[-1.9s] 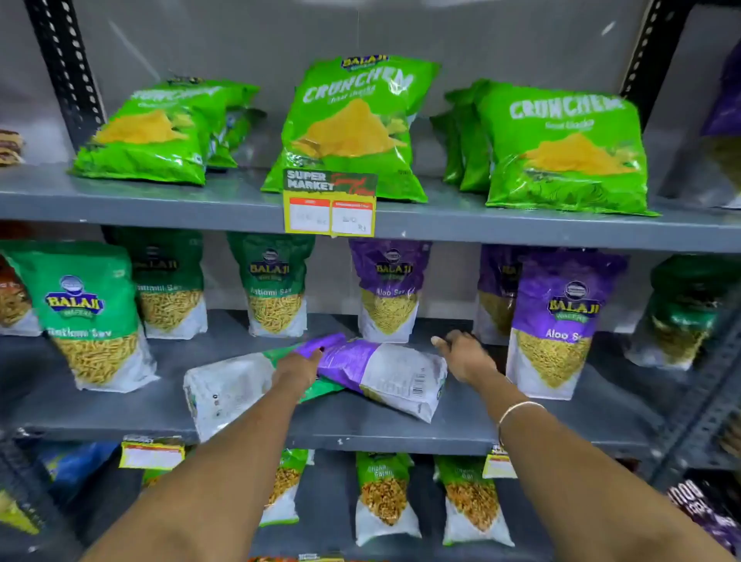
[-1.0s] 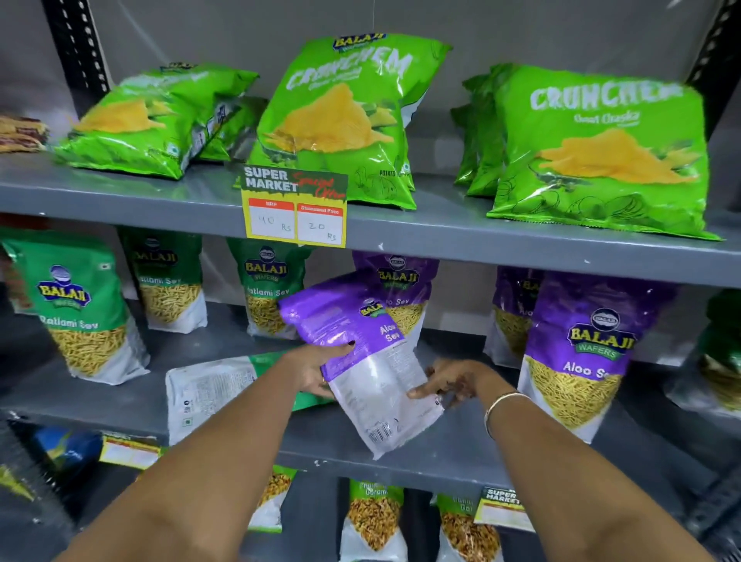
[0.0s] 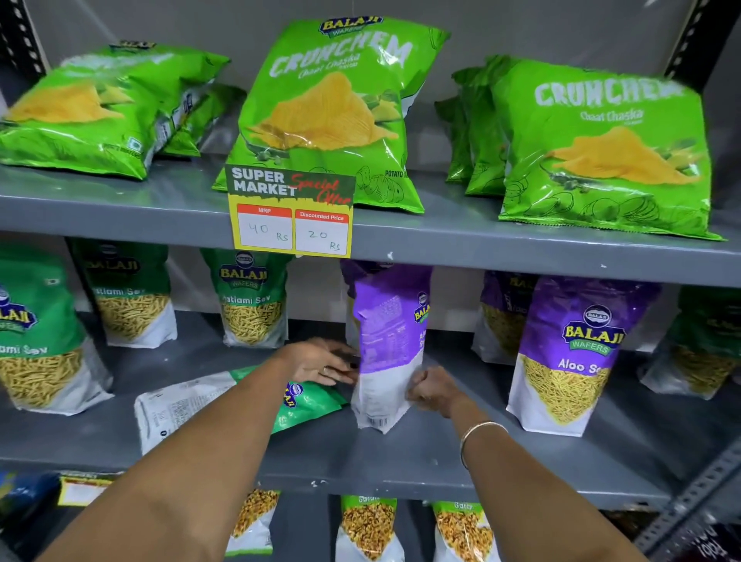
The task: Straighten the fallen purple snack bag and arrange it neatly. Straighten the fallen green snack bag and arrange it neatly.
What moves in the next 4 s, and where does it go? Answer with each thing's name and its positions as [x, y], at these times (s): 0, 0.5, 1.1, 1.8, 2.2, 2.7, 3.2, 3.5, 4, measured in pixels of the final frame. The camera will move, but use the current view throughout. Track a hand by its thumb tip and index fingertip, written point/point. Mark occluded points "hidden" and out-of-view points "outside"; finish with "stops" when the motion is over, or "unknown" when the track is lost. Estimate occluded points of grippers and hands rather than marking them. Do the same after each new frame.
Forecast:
green Ratlami Sev snack bag: [220, 403] [220, 403] [220, 403] [226, 415] [209, 412] [208, 329] [215, 328] [216, 334] [221, 337]
left hand: [351, 374]/[361, 362] [394, 372]/[370, 340] [376, 372]/[355, 352] [211, 375]/[205, 386] [195, 394]/[189, 401] [194, 366]/[197, 346] [182, 373]/[193, 352] [185, 363]/[195, 358] [216, 376]/[213, 332]
right hand: [410, 399]/[415, 386] [384, 393]/[390, 362] [408, 380]/[405, 357] [320, 410]/[332, 443] [265, 386]/[262, 393] [240, 321]/[245, 303] [235, 372]/[256, 369] [245, 371]/[242, 358] [200, 397]/[249, 356]

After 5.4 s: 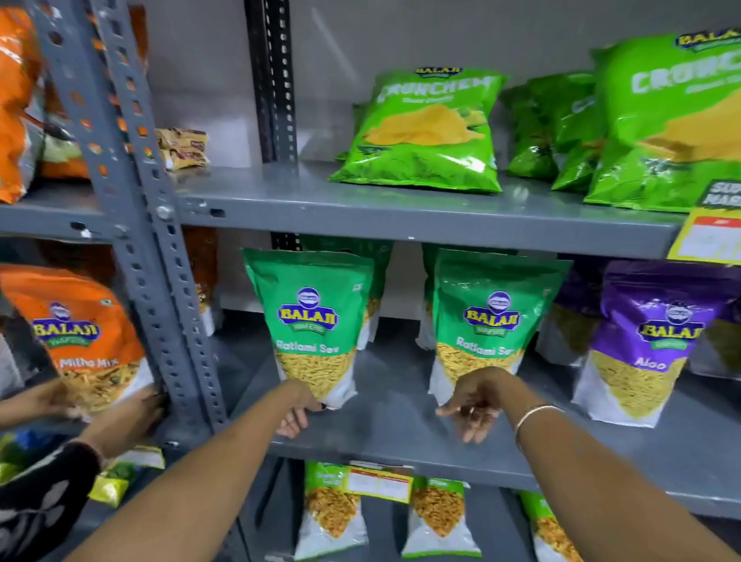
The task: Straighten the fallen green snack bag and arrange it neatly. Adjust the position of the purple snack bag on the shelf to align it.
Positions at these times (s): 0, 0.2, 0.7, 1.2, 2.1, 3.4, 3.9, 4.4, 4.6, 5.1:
purple Aloo Sev snack bag: [648, 343] [648, 343] [648, 343] [648, 343] [648, 343] [648, 343] [648, 343] [647, 345] [636, 338] [665, 377]
green Ratlami Sev snack bag: [486, 327] [486, 327] [486, 327] [486, 327] [483, 330] [482, 363] [479, 365] [437, 364] stops
green Ratlami Sev snack bag: [313, 327] [310, 326] [314, 346] [319, 353] [285, 355] stops
left hand: [321, 403]/[304, 423] [297, 395]/[285, 369] [293, 412]/[287, 382] [293, 428]/[284, 389] [469, 389]/[437, 363] [467, 433]/[435, 394] [452, 456]/[425, 435] [641, 420]/[616, 401] [649, 417]/[597, 397] [649, 458]/[615, 435]
right hand: [428, 417]/[448, 427] [345, 387]/[373, 362] [317, 407]/[343, 375] [322, 418]/[340, 384] [493, 393]/[500, 371] [504, 436]/[511, 396] [523, 441]/[534, 408] [667, 424]/[675, 397] [654, 416]/[643, 389] [692, 460]/[680, 427]

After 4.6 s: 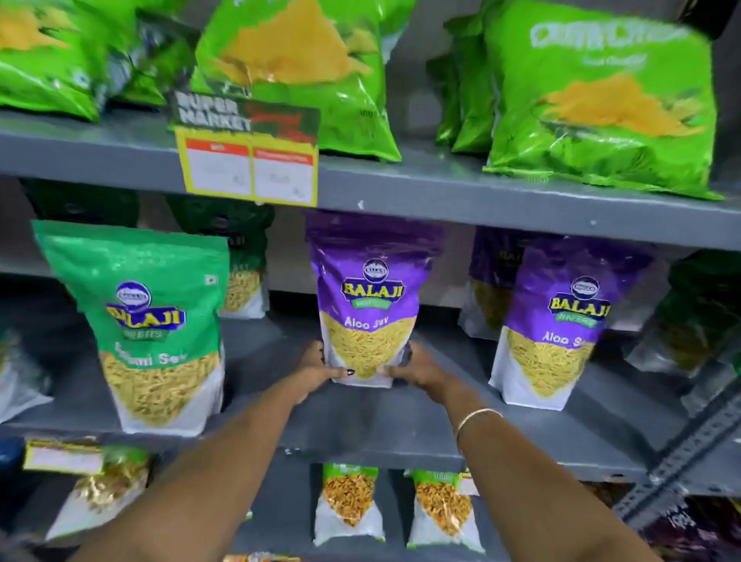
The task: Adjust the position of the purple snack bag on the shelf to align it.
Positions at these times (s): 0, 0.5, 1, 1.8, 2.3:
purple Aloo Sev snack bag: [370, 299] [370, 336] [374, 345] [362, 349] [362, 349]
left hand: [356, 377]/[337, 359] [342, 417]/[324, 396] [345, 426]/[320, 399] [501, 424]/[475, 372] [529, 373]/[507, 360]
right hand: [378, 377]/[393, 351] [377, 417]/[398, 386] [374, 430]/[400, 398] [557, 408]/[591, 392] [554, 388]/[560, 364]

